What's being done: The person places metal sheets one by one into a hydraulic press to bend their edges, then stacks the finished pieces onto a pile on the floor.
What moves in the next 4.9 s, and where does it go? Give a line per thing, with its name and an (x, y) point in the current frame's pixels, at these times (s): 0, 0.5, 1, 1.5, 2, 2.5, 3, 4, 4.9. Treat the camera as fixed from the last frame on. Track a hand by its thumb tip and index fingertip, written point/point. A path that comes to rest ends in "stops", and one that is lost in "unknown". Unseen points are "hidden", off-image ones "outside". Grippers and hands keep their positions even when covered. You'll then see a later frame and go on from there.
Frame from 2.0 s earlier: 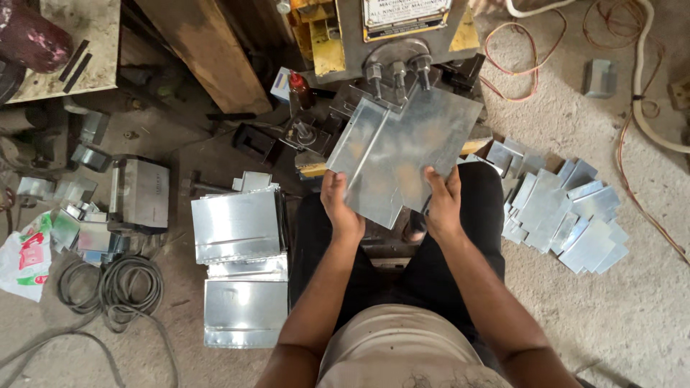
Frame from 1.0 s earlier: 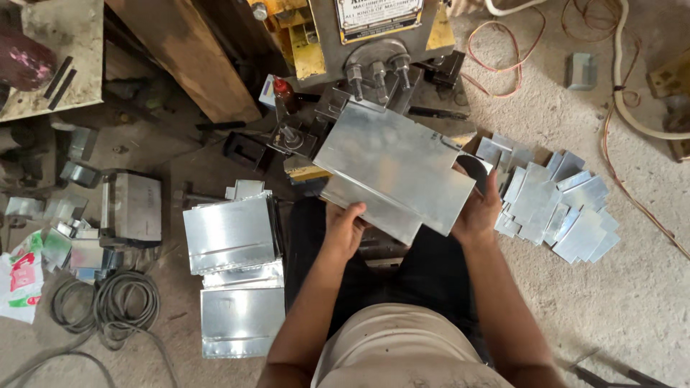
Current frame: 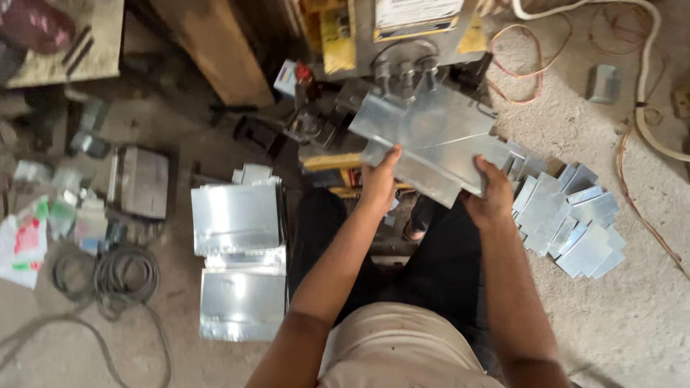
galvanized metal sheet: (429, 142) (562, 213) stops
galvanized metal sheet: (244, 304) (244, 304) (245, 299) (207, 296) (385, 184) (407, 169) (406, 172) (423, 164) (424, 153)
left hand: (397, 147)/(387, 137) (243, 257)/(244, 258) (248, 316)/(240, 342) (203, 313)/(190, 318) (332, 197)/(313, 176) (353, 166)/(339, 141) (321, 190)/(316, 182) (387, 169)/(376, 162) (387, 157)/(384, 145)
right hand: (480, 157)/(472, 152) (573, 203)/(563, 195) (538, 182)/(529, 167) (528, 184)/(512, 181) (434, 240)/(438, 199) (439, 182)/(434, 173) (439, 177)/(436, 169) (463, 184)/(460, 177) (468, 167)/(464, 156)

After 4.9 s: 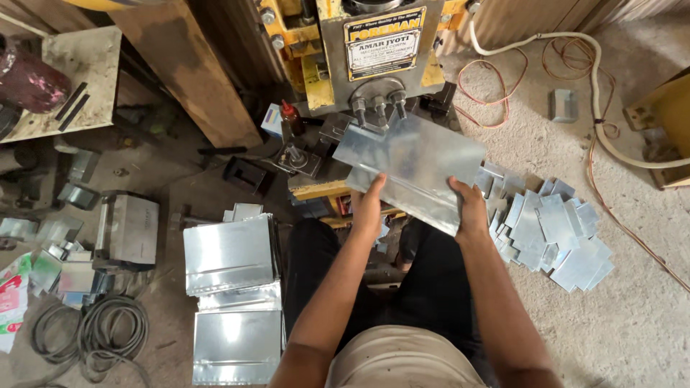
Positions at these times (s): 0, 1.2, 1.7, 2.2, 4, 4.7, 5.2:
galvanized metal sheet: (412, 172) (385, 176) (394, 182) (388, 195) (463, 166) (551, 234) (551, 234)
left hand: (378, 177)/(374, 167) (345, 192)/(341, 184) (312, 199)/(339, 177) (356, 205)/(360, 193) (286, 222)/(290, 216) (248, 364)/(233, 382) (237, 368)/(228, 386)
right hand: (453, 183)/(449, 174) (424, 166)/(419, 164) (434, 182)/(425, 180) (474, 165)/(430, 167) (516, 193)/(505, 179) (443, 197)/(420, 198) (423, 200)/(403, 201)

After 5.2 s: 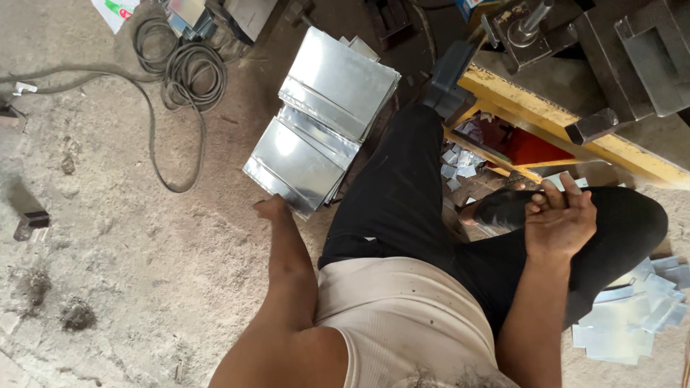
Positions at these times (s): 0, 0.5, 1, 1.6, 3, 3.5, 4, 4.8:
galvanized metal sheet: (293, 167) (293, 168) (294, 169) (293, 156) (651, 143) (663, 154) (619, 174) (671, 155)
left hand: (277, 190)/(261, 197) (301, 179)/(256, 189) (291, 180)/(265, 191) (285, 170)/(259, 173) (524, 90)/(533, 63) (536, 86)/(536, 70) (521, 146)/(522, 132) (570, 118)/(559, 98)
right hand: (590, 193)/(563, 178) (569, 189)/(541, 178) (557, 185)/(533, 177) (551, 183)/(529, 175) (610, 178)/(612, 166) (591, 188)/(599, 174) (686, 238)/(647, 193) (658, 196)/(661, 184)

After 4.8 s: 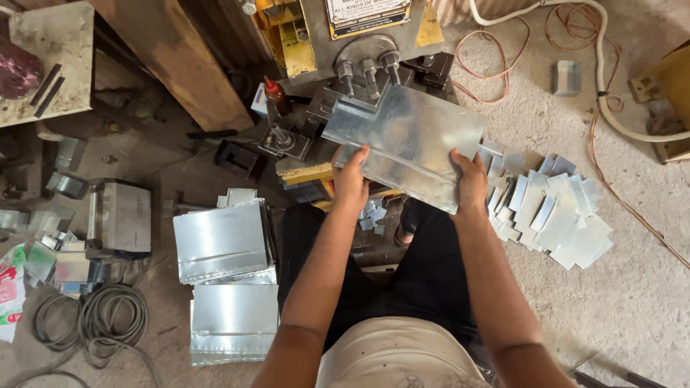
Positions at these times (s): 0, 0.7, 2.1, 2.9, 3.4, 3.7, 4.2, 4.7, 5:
galvanized metal sheet: (408, 145) (386, 199) (381, 165) (398, 163) (406, 151) (412, 146) hidden hidden hidden
left hand: (365, 150)/(354, 139) (312, 217)/(335, 189) (288, 170)/(302, 168) (359, 176)/(356, 171) (368, 154)/(358, 148) (371, 145)/(365, 141) (251, 244)/(259, 241) (246, 321)/(235, 348) (245, 323)/(232, 355)
right hand: (455, 152)/(455, 141) (442, 142)/(423, 144) (399, 187)/(393, 186) (459, 178)/(447, 171) (462, 160)/(457, 151) (461, 156)/(451, 151) (551, 180)/(535, 169) (551, 190)/(514, 180) (564, 194)/(527, 175)

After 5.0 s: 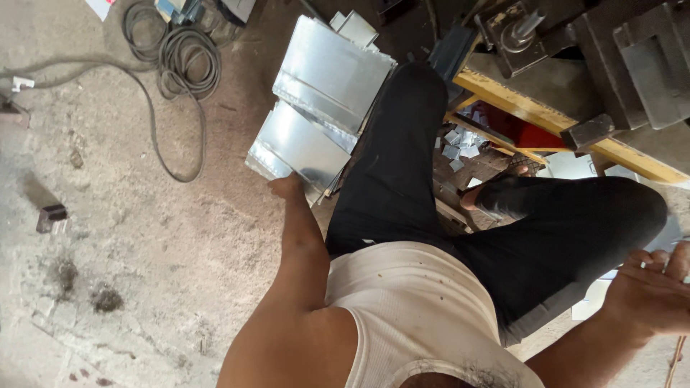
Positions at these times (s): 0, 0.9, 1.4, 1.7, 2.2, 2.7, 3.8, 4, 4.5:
galvanized metal sheet: (296, 151) (457, 119) (574, 189) (585, 147) (558, 159) (564, 175) (605, 148) (580, 175) (540, 150)
left hand: (295, 165)/(269, 182) (374, 127)/(371, 120) (538, 141)/(551, 109) (517, 134)/(528, 113) (502, 106)/(507, 90) (511, 166)/(515, 150) (578, 132)/(563, 118) (519, 140)/(557, 156) (473, 155)/(481, 122)
right hand: outside (572, 249)/(564, 219) (552, 239)/(564, 218) (602, 192)/(613, 174) (588, 204)/(596, 182) (689, 247)/(637, 194) (651, 204)/(650, 190) (638, 221)/(637, 206) outside/(648, 144)

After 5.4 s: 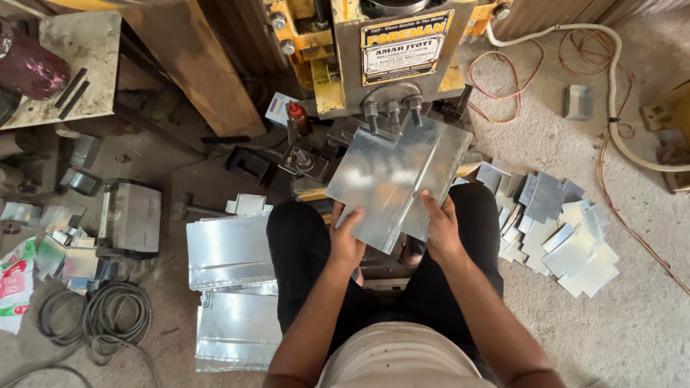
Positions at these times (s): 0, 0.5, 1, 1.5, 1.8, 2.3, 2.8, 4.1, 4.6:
galvanized metal sheet: (399, 181) (390, 221) (407, 184) (417, 170) (420, 170) (563, 260) hidden hidden hidden
left hand: (347, 210)/(355, 191) (349, 226)/(353, 209) (379, 198)/(381, 187) (389, 178)/(384, 167) (391, 176)/(386, 166) (255, 248)/(254, 245) (254, 323)/(235, 352) (242, 332)/(234, 360) (213, 331)/(203, 344)
right hand: (424, 192)/(418, 189) (463, 190)/(432, 193) (468, 202)/(456, 197) (475, 180)/(464, 177) (475, 181)/(462, 178) (572, 196)/(561, 185) (563, 198)/(540, 177) (472, 196)/(454, 186) (480, 204)/(463, 203)

